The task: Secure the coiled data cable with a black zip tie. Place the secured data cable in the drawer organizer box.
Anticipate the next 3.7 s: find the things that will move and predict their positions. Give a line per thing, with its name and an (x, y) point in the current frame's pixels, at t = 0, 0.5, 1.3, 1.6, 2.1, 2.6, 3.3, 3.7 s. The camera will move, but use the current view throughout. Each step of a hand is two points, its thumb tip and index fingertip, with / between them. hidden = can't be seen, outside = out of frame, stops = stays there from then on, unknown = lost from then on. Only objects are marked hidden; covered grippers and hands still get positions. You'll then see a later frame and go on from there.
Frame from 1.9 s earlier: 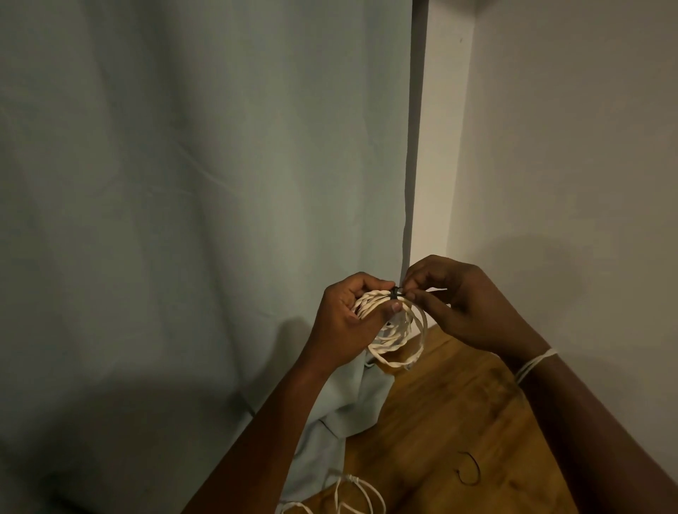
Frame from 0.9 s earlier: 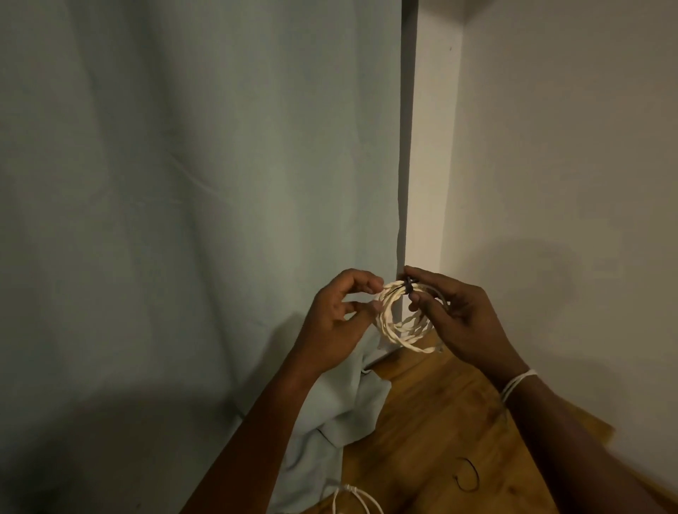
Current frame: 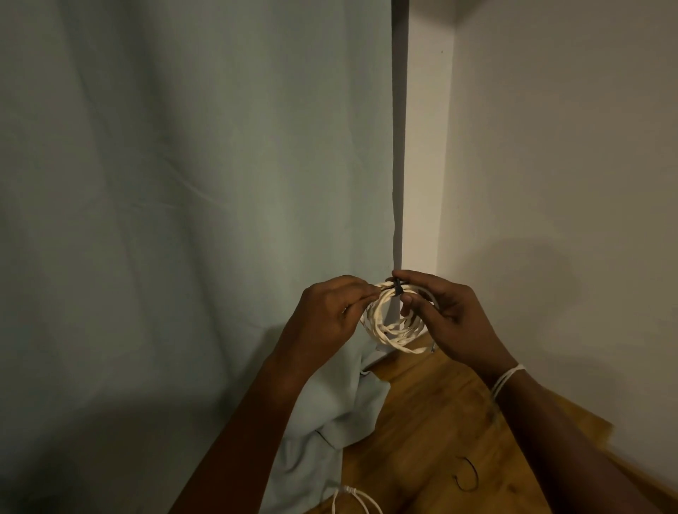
white twisted data cable: (400, 317) (410, 305) (546, 311) (634, 353) outside outside outside outside
black zip tie: (397, 286) (407, 275) (547, 281) (627, 327) outside outside outside hidden
left hand: (368, 297)/(374, 287) (382, 292)/(378, 292) (520, 300)/(517, 296) (599, 343)/(596, 343) outside outside outside outside
right hand: (406, 294)/(396, 271) (419, 279)/(414, 255) (552, 289)/(553, 274) (663, 352)/(668, 343) outside outside outside outside

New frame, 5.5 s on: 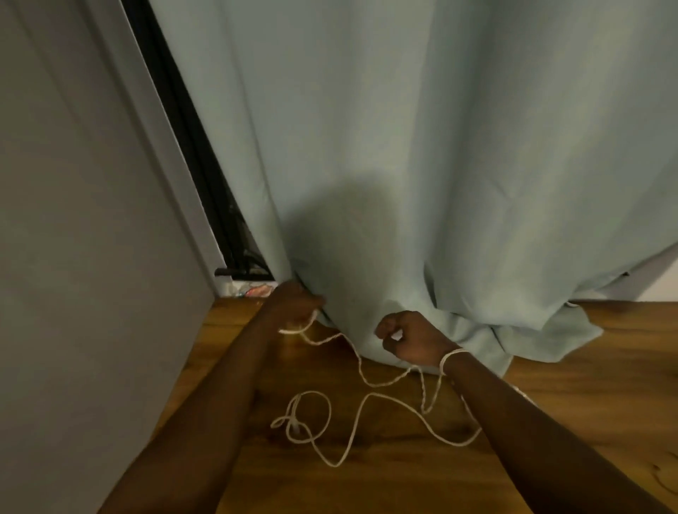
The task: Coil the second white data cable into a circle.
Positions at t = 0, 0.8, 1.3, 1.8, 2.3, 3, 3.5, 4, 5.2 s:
white twisted data cable: (358, 366) (535, 251) (588, 254) (606, 222) outside (651, 120) (632, 114) (546, 170) hidden
smooth white cable: (366, 413) (366, 413) (366, 413) (366, 413) (366, 413) (366, 413) (366, 413) (366, 413) (477, 417)
left hand: (325, 302)/(317, 309) (531, 179)/(561, 169) (641, 65)/outside (626, 106)/(634, 128) outside (590, 111)/(577, 139) (571, 109)/(581, 120) (537, 101)/(548, 110) unknown
right hand: (386, 340)/(376, 335) (609, 166)/(586, 162) (591, 206)/(579, 202) (589, 250)/(561, 213) outside outside outside/(648, 110) (511, 305)/(489, 298) (474, 387)/(473, 380)

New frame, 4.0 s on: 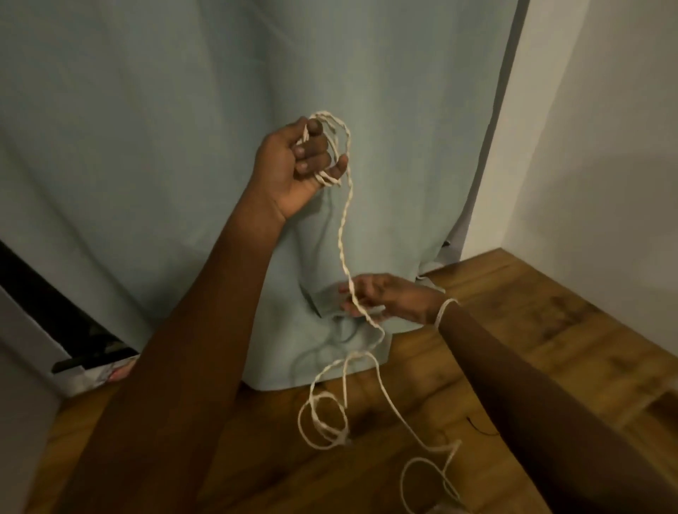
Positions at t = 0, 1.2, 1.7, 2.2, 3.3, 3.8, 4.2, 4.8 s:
white twisted data cable: (339, 180) hidden (298, 165) (294, 162) (324, 171) (313, 174) (317, 165) (331, 161)
smooth white cable: (371, 408) (367, 399) (308, 374) stops
right hand: (352, 293)/(344, 293) (366, 375)/(364, 369) (354, 264)/(350, 264) (311, 234)/(306, 239) (368, 175)/(362, 180) (323, 213)/(332, 239) (356, 213)/(350, 212) (328, 235)/(326, 241)

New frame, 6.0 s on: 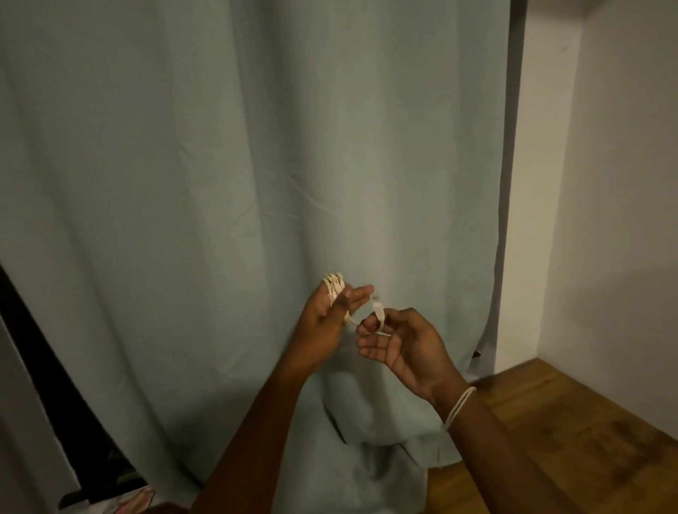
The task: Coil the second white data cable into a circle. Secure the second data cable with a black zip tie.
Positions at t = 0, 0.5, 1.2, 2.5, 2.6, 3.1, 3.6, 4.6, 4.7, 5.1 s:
white twisted data cable: (340, 296) (378, 317) (451, 329) (531, 450) (527, 447) (506, 409) (491, 382) (463, 356) stops
black zip tie: hidden hidden hidden outside outside (516, 409) (484, 370) (465, 333) (465, 333) (468, 328)
left hand: (348, 287)/(357, 293) (367, 287)/(391, 319) (421, 296)/(454, 324) (516, 414)/(518, 428) (512, 411)/(514, 423) (486, 385)/(488, 392) (469, 364)/(477, 368) (448, 327)/(448, 331) (450, 325)/(451, 328) (456, 320)/(460, 326)
right hand: (386, 313)/(362, 322) (383, 304)/(373, 287) (471, 285)/(462, 298) outside outside (526, 413)/(519, 418) (487, 383)/(480, 379) (476, 339)/(472, 336) (474, 337)/(471, 333) (479, 331)/(475, 320)

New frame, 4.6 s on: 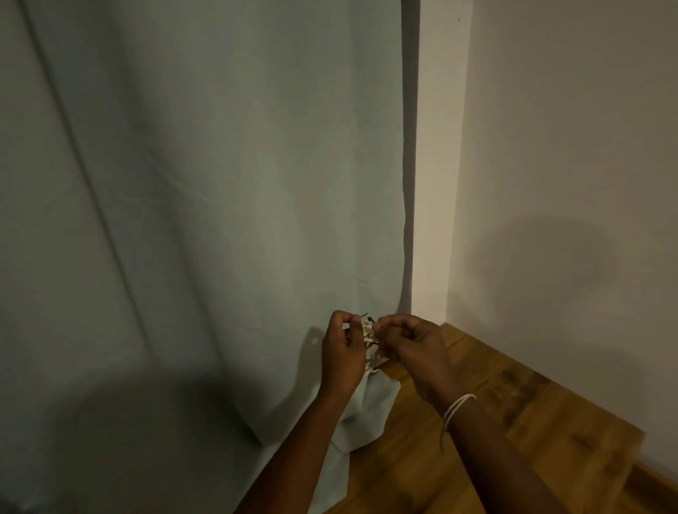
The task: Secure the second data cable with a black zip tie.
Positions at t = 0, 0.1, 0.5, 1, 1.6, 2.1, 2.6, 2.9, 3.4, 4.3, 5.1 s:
white twisted data cable: (371, 344) (372, 345) (373, 347) (370, 351) (358, 354) (356, 356) (360, 357) (359, 360) (365, 363) (351, 360) (337, 363)
black zip tie: (371, 320) (370, 321) (373, 316) (374, 321) (365, 323) (366, 322) (369, 324) (369, 328) (376, 336) (364, 321) (349, 334)
left hand: (354, 316)/(355, 319) (356, 314)/(358, 316) (360, 310)/(365, 314) (363, 311)/(372, 315) (356, 311)/(362, 310) (356, 313)/(365, 312) (361, 311)/(371, 315) (362, 314)/(372, 317) (371, 314)/(381, 320) (354, 318)/(364, 317) (341, 334)/(348, 332)
right hand: (380, 327)/(377, 324) (379, 325)/(376, 321) (382, 318)/(379, 307) (381, 318)/(376, 309) (379, 314)/(373, 306) (372, 316)/(366, 310) (377, 317)/(371, 310) (375, 321)/(368, 314) (382, 321)/(379, 315) (385, 293)/(379, 299) (362, 303)/(362, 308)

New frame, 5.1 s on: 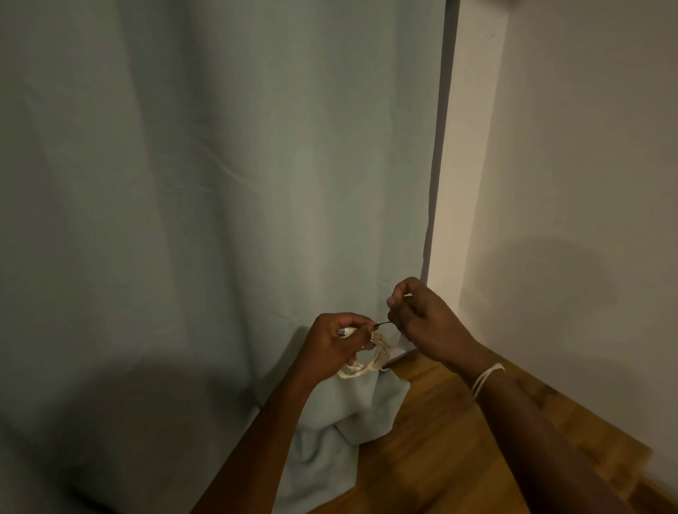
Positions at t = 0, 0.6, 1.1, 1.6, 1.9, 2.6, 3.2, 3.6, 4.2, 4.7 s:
white twisted data cable: (363, 353) (359, 344) (359, 329) (361, 321) (376, 332) (384, 341) (389, 350) (392, 349) (399, 349) (400, 351)
black zip tie: (378, 325) (372, 333) (358, 309) (358, 306) (370, 312) (379, 313) (391, 316) (400, 323) (402, 322) (406, 327)
left hand: (369, 325)/(375, 324) (373, 332)/(379, 336) (350, 300)/(356, 296) (362, 309)/(362, 289) (377, 319)/(375, 298) (387, 321)/(386, 300) (389, 326)/(390, 308) (397, 333)/(396, 314) (401, 332)/(406, 310) (405, 337)/(408, 314)
right hand: (392, 297)/(391, 302) (373, 315)/(387, 341) (371, 311)/(365, 328) (363, 319)/(359, 336) (400, 289)/(388, 295) (388, 302)/(377, 298) (405, 310)/(392, 304) (406, 318)/(396, 322) (413, 312)/(400, 305) (417, 321)/(408, 303)

